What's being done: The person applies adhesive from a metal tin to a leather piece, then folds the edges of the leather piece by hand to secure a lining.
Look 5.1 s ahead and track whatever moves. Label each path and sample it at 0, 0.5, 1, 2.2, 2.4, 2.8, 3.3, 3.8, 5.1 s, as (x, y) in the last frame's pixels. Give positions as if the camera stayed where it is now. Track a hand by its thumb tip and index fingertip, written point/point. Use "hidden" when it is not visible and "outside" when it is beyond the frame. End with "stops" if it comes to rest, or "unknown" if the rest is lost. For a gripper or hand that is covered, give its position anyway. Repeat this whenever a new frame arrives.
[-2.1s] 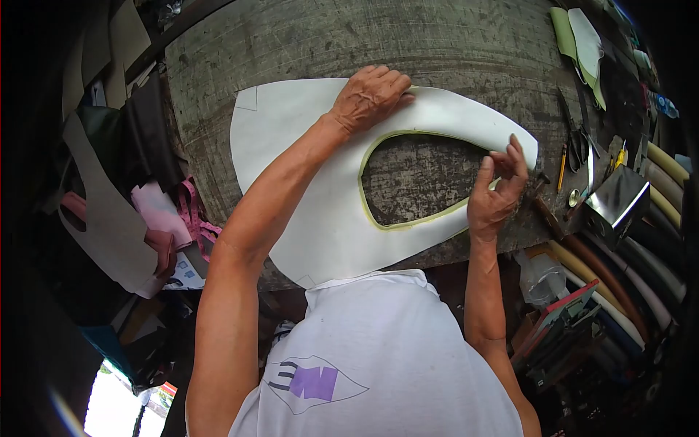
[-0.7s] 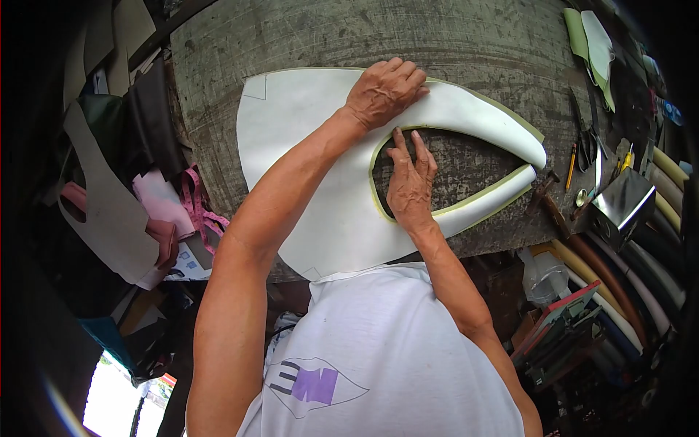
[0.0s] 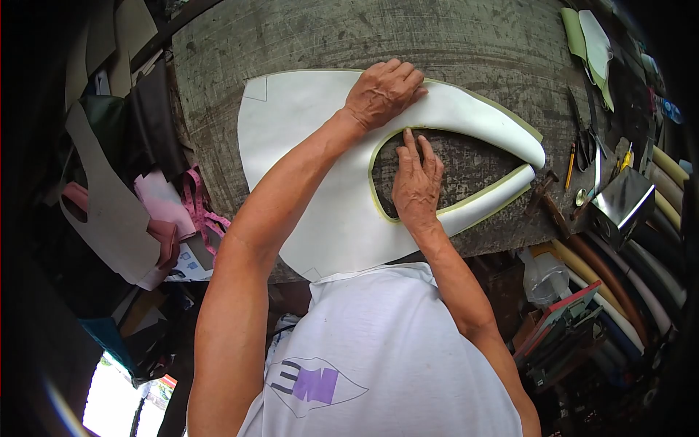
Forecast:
white leather piece with green lining: (347, 180) (348, 181) (335, 159) (335, 159) (341, 168) stops
left hand: (424, 92)/(414, 81) (423, 89)/(413, 82) (355, 111)/(358, 93) (348, 194)/(329, 171) (363, 190)/(353, 163) unknown
right hand: (406, 165)/(402, 148) (393, 173)/(387, 160) (562, 261)/(567, 256) (581, 222)/(584, 222) (582, 225)/(585, 226) (502, 220)/(506, 211) (402, 163)/(402, 148) (394, 184)/(381, 176) (472, 104)/(476, 77)

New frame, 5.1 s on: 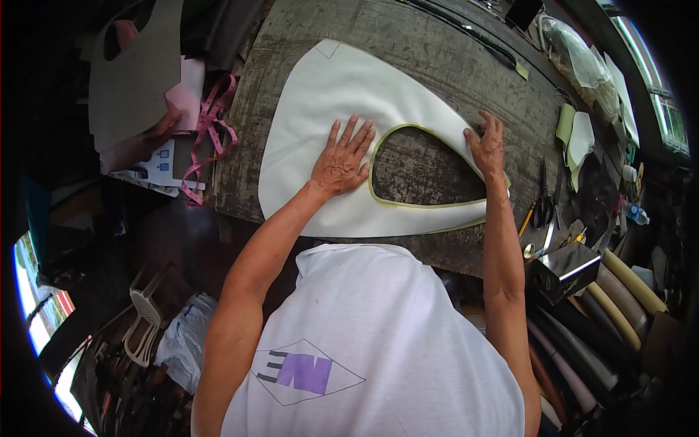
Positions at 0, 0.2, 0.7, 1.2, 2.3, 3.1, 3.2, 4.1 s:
white leather piece with green lining: (352, 142) (351, 144) (350, 141) (351, 145) (349, 174) (350, 171) (348, 173) (370, 145)
left hand: (367, 166)/(374, 131) (364, 164)/(372, 129) (366, 155)/(372, 126) (363, 153)/(372, 125) (344, 191)/(335, 170) (364, 242)/(366, 239) (375, 244)/(378, 241) (371, 235)/(370, 225)
right hand: (471, 133)/(481, 116) (460, 131)/(464, 112) (439, 130)/(438, 111) (391, 181)/(380, 159) (392, 194)/(380, 185) (456, 220)/(457, 197) (462, 242)/(464, 216) (524, 283)/(527, 284)

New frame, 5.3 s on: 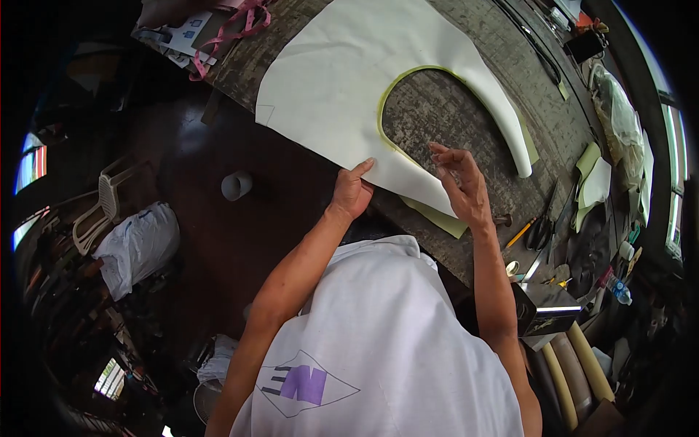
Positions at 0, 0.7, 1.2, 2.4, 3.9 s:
white leather piece with green lining: (360, 96) (358, 105) (359, 110) (356, 109) (369, 75)
left hand: (371, 160)/(373, 149) (375, 163)/(377, 151) (376, 164)/(379, 151) (380, 166)/(383, 155) (288, 61)/(290, 54)
right hand: (442, 171)/(442, 160) (395, 130)/(388, 125) (412, 143)/(403, 139) (416, 155)/(403, 149) (432, 204)/(449, 185)

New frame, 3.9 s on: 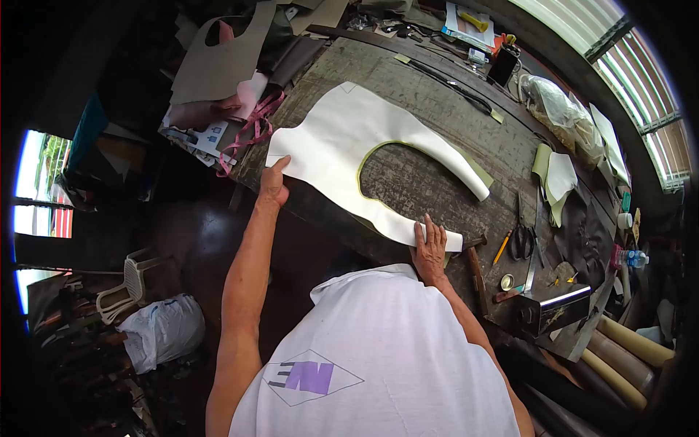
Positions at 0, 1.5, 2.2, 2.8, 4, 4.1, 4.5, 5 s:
white leather piece with green lining: (341, 158) (323, 155) (332, 142) (349, 150) (340, 170) (342, 168) (346, 169) (348, 156)
left hand: (289, 156)/(289, 152) (315, 130)/(316, 112) (387, 117)/(397, 113) (374, 108)/(377, 97) (311, 200)/(302, 179) (310, 200)/(302, 180) (342, 153)/(349, 139) (412, 139)/(416, 125)
right hand: (412, 243)/(418, 223) (423, 218)/(418, 198) (429, 250)/(433, 241) (482, 300)/(490, 297) (504, 313)/(507, 316) (502, 313)/(505, 317) (486, 247)/(492, 244) (398, 160)/(408, 155)

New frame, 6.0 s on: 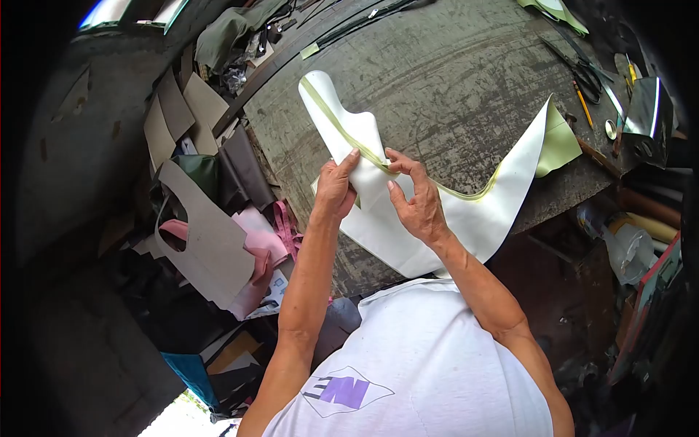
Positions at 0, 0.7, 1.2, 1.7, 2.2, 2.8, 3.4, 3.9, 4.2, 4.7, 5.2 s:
white leather piece with green lining: (384, 213) (377, 217) (382, 214) (383, 215) (385, 212) (384, 210) (391, 200) (409, 187) (418, 195) (409, 198) (416, 197)
left hand: (354, 149)/(364, 149) (357, 158)/(369, 161) (356, 150)/(368, 151) (362, 150)/(375, 152) (371, 144)/(381, 148) (371, 144)/(381, 148) (370, 131)/(377, 139) (404, 88)/(392, 81) (378, 117)/(364, 107) (364, 128)/(350, 123) (368, 127)/(354, 121)
right hand: (393, 184)/(393, 163) (387, 193)/(379, 180) (399, 194)/(389, 182) (403, 189)/(393, 178) (407, 190)/(394, 179) (397, 188)/(389, 175) (417, 187)/(419, 168) (588, 241)/(595, 234) (628, 172)/(631, 171) (625, 156)/(629, 160) (624, 154)/(630, 158)

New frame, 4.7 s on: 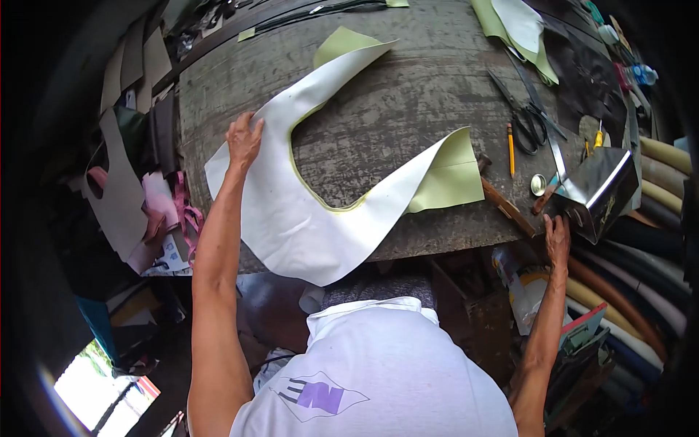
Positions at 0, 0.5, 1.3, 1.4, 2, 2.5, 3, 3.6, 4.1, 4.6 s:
left hand: (261, 121)/(252, 113) (263, 121)/(254, 113) (282, 122)/(290, 104) (284, 122)/(292, 104) (296, 112)/(290, 90) (294, 112)/(293, 96) stops
right hand: (547, 216)/(552, 222) (547, 214)/(555, 220) (545, 224)/(550, 229) (543, 225)/(549, 229) (339, 105)/(326, 81) (316, 139)/(306, 127) (309, 147)/(294, 124) (310, 147)/(296, 138) (314, 165)/(299, 164) (311, 169)/(299, 164)

